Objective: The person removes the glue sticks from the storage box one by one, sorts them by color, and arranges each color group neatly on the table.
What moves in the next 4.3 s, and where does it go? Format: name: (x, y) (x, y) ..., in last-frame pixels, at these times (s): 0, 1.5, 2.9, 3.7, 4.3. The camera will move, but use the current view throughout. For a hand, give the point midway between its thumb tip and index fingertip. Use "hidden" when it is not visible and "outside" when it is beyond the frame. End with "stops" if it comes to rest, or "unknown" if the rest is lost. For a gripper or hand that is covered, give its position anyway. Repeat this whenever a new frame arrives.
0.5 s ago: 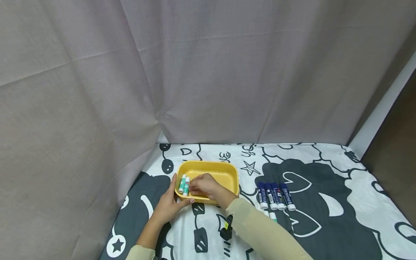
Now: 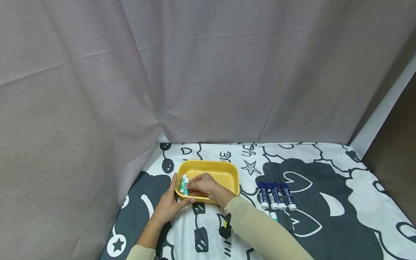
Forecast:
green and white glue stick: (187, 186) (208, 184) (254, 198) (281, 219) (286, 228)
right hand: (194, 185) (213, 180) (260, 192) (286, 213) (291, 223)

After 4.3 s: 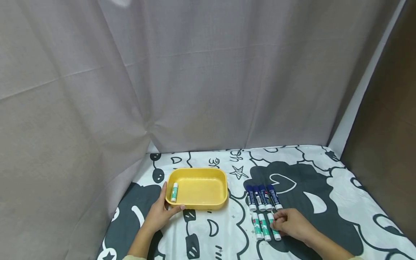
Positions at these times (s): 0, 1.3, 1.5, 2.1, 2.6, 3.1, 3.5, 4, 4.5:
right hand: (278, 222) (259, 200) (247, 194) (217, 184) (205, 185) (196, 189) (189, 189) (183, 189) (181, 191)

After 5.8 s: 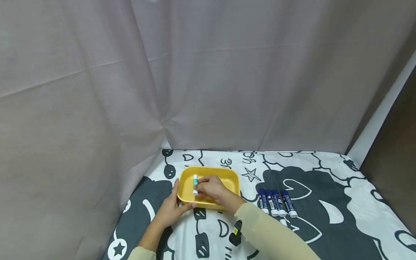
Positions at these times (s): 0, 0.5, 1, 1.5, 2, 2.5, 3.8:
green and white glue stick: (196, 185) (203, 186) (214, 187) (226, 188) (242, 194) (254, 199) (285, 220)
right hand: (202, 185) (209, 186) (221, 187) (232, 188) (248, 193) (260, 197) (291, 217)

